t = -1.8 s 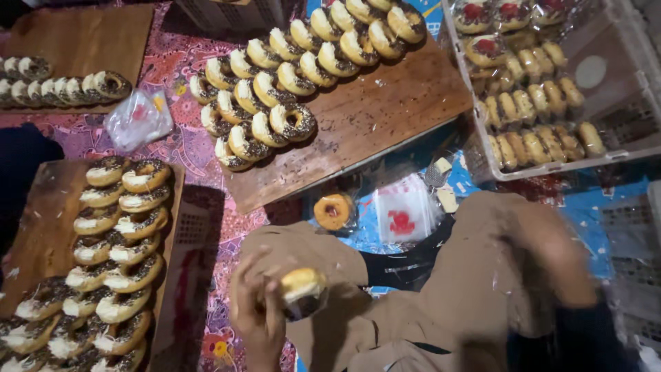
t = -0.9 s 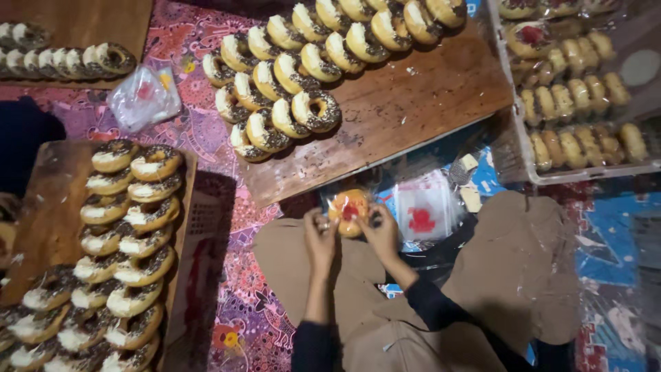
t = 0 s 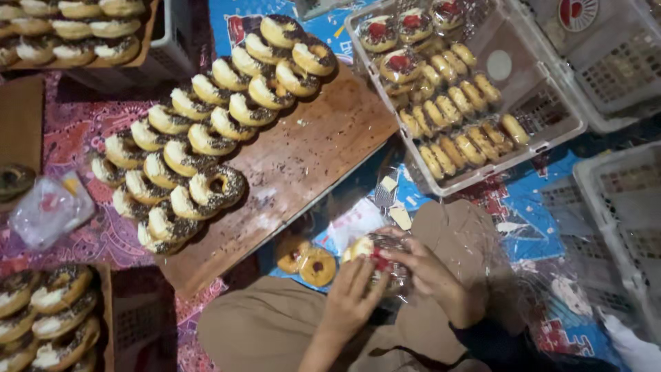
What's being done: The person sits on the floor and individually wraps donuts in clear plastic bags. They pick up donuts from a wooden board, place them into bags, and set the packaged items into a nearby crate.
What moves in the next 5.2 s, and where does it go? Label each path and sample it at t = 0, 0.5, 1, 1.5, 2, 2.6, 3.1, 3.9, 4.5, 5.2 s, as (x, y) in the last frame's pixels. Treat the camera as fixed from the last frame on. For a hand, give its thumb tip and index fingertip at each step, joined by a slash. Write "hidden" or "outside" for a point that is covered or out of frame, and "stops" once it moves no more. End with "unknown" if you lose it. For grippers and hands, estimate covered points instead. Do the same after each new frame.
wrapped donut: (380, 271) (438, 67) (438, 71) stops
wrapped donut: (374, 254) (434, 53) (429, 57) stops
wrapped donut: (317, 267) (317, 267) (321, 274) (321, 295) (351, 330) (354, 267) (386, 279) (487, 36) (458, 30) (458, 44)
wrapped donut: (292, 254) (292, 254) (292, 254) (292, 254) (292, 254) (304, 258) (361, 278) (473, 41) (455, 47) (468, 60)
left hand: (370, 288)/(385, 270) (278, 291)/(263, 282) (320, 268)/(304, 263) (315, 302)/(306, 286) (327, 319)/(348, 314) (305, 264)/(298, 244) (346, 260)/(378, 257) (347, 193)/(384, 184) (304, 245)/(329, 231) (318, 353)/(319, 337)
right hand: (386, 251)/(379, 233) (455, 52)/(467, 46) (483, 139)/(486, 135) (336, 276)/(319, 264) (365, 342)/(350, 309) (362, 282)/(362, 243) (376, 261)/(370, 253) (462, 50)/(506, 3) (471, 26)/(482, 4) (356, 240)/(355, 232)

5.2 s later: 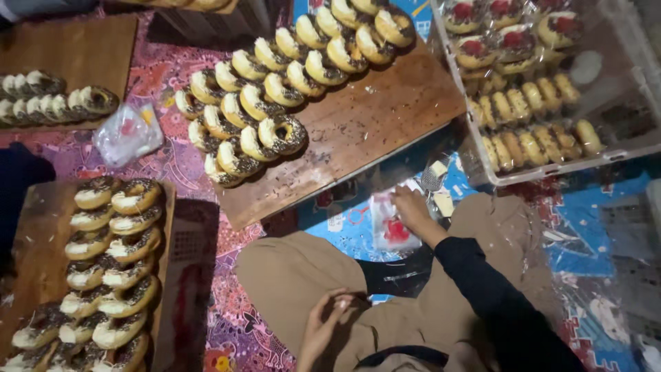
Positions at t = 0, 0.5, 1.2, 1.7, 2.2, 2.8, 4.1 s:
chocolate and cheese donut: (282, 134) (282, 134) (294, 135) (333, 116) (324, 246) (365, 301) (309, 243)
clear plastic bag with red logo: (396, 225) (398, 236) (251, 252) (256, 246) (300, 243) (364, 305) (309, 244)
left hand: (343, 304)/(345, 292) (397, 232)/(399, 236) (227, 256)/(234, 247) (231, 254)/(247, 234) (274, 250)/(287, 214) (334, 258)/(340, 247) (291, 255)/(288, 253)
right hand: (394, 216)/(394, 208) (400, 250)/(393, 245) (299, 155)/(319, 115) (317, 136)/(355, 97) (316, 259)/(340, 206) (361, 273)/(334, 245) (340, 241)/(339, 245)

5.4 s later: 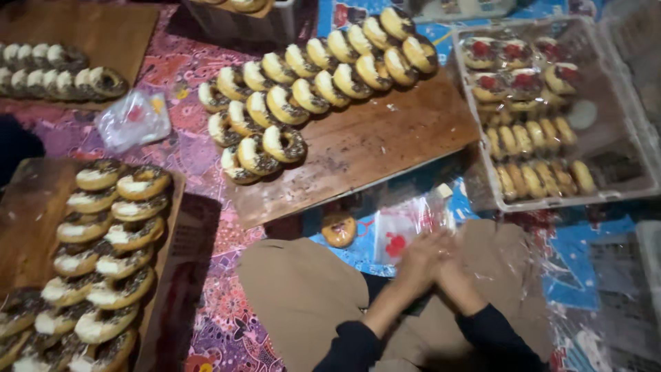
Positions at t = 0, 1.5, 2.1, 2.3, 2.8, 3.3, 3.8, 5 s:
chocolate and cheese donut: (283, 144) (330, 227) (382, 288) (406, 253) (377, 295) (314, 279) (334, 215) (324, 232)
clear plastic bag with red logo: (429, 225) (311, 226) (388, 288) (410, 256) (379, 298) (314, 279) (334, 215) (324, 232)
clear plastic bag with red logo: hidden hidden hidden hidden hidden (403, 237) (396, 239) (374, 234)
left hand: (437, 259)/(442, 252) (281, 237)/(296, 208) (354, 232)/(369, 234) (384, 261)/(380, 257) (343, 251)/(344, 252) (288, 284)/(285, 289) (352, 229)/(336, 217) (376, 250)/(339, 220)
right hand: (412, 245)/(410, 228) (329, 247)/(356, 206) (378, 262)/(355, 225) (417, 257)/(410, 232) (450, 251)/(452, 219) (339, 270)/(346, 274) (401, 227)/(401, 226) (380, 230)/(390, 193)

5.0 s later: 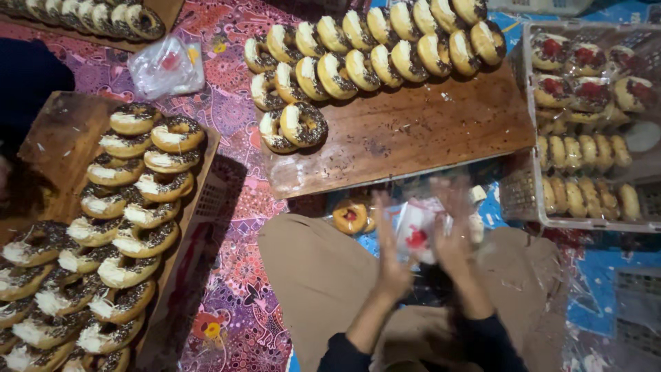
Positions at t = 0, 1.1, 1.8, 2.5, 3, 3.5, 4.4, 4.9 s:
chocolate and cheese donut: (304, 124) (357, 133) (379, 228) (353, 228) (442, 315) (451, 293) (330, 220) (311, 277)
clear plastic bag with red logo: (416, 229) (284, 215) (343, 220) (343, 225) (443, 310) (446, 288) (329, 220) (310, 277)
left hand: (418, 246)/(383, 209) (253, 218)/(276, 209) (325, 226)/(323, 198) (351, 232)/(357, 197) (435, 269)/(424, 255) (432, 296)/(434, 290) (310, 243)/(308, 245) (286, 269)/(285, 281)
right hand: (415, 225)/(432, 189) (339, 142)/(395, 102) (373, 250)/(435, 186) (387, 243)/(416, 196) (465, 260)/(465, 220) (444, 299)/(446, 282) (354, 230)/(359, 237) (358, 243)/(344, 235)

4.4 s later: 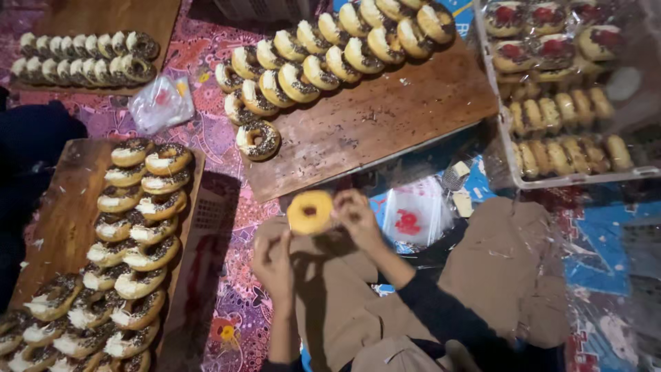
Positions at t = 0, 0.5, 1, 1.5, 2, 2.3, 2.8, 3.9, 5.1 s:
chocolate and cheese donut: hidden hidden (350, 208) (350, 208) (350, 208) (354, 209) (459, 192) (597, 94) (597, 94)
chocolate and cheese donut: (338, 212) (338, 214) (415, 193) (530, 99) (514, 106) stops
chocolate and cheese donut: (310, 212) (308, 271) (308, 276) (306, 257) (585, 96) (554, 102) stops
clear plastic bag with red logo: hidden hidden (350, 208) (350, 208) (350, 208) (354, 209) (462, 195) (597, 94) (597, 94)
clear plastic bag with red logo: (338, 212) (338, 214) (414, 196) (530, 99) (514, 106) stops
clear plastic bag with red logo: (310, 212) (308, 271) (308, 276) (306, 257) (583, 100) (554, 102) stops
clear plastic bag with red logo: hidden hidden hidden hidden hidden hidden hidden (409, 216) (306, 214)
left hand: (285, 234)/(285, 236) (280, 264)/(280, 276) (321, 288)/(315, 263) (327, 271)/(325, 239) (417, 228)/(409, 195) (357, 222)/(355, 190) (451, 175)/(476, 187) (384, 267)/(389, 263) (297, 204)/(285, 187)
right hand: (336, 219)/(342, 225) (347, 232)/(332, 226) (430, 193)/(432, 179) (540, 92)/(563, 73) (593, 91)/(628, 65) (583, 66)/(593, 63) (472, 197)/(474, 153) (414, 203)/(413, 192) (321, 256)/(295, 214)

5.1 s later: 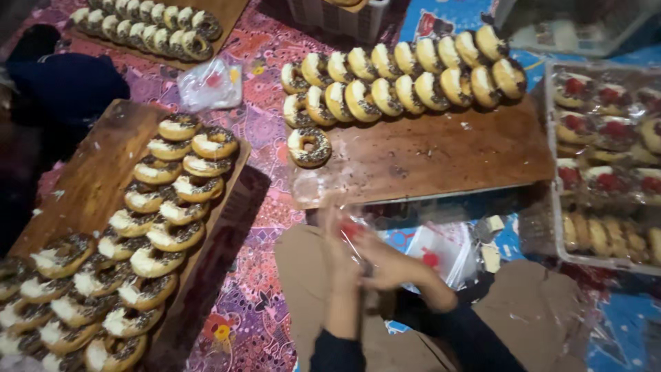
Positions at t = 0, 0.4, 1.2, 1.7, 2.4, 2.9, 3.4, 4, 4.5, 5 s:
chocolate and cheese donut: (309, 147) (329, 151) (404, 139) (372, 229) (413, 279) (426, 329) (395, 257) (336, 244) (357, 248) (382, 228)
clear plastic bag with red logo: (351, 234) (272, 238) (312, 205) (354, 226) (416, 285) (435, 333) (402, 260) (338, 245) (360, 247) (385, 227)
left hand: (344, 222)/(332, 201) (254, 227)/(257, 222) (288, 206)/(299, 194) (346, 229)/(333, 195) (378, 245)/(381, 224) (424, 295)/(420, 296) (399, 287)/(381, 252) (313, 239)/(318, 242) (341, 253)/(340, 260) (398, 252)/(389, 229)
right hand: (358, 281)/(343, 231) (333, 168)/(357, 132) (393, 166)/(421, 107) (367, 264)/(422, 201) (416, 274)/(408, 262) (434, 305)/(428, 289) (401, 285)/(420, 234) (366, 229)/(363, 234) (427, 260)/(433, 248) (440, 253)/(441, 254)

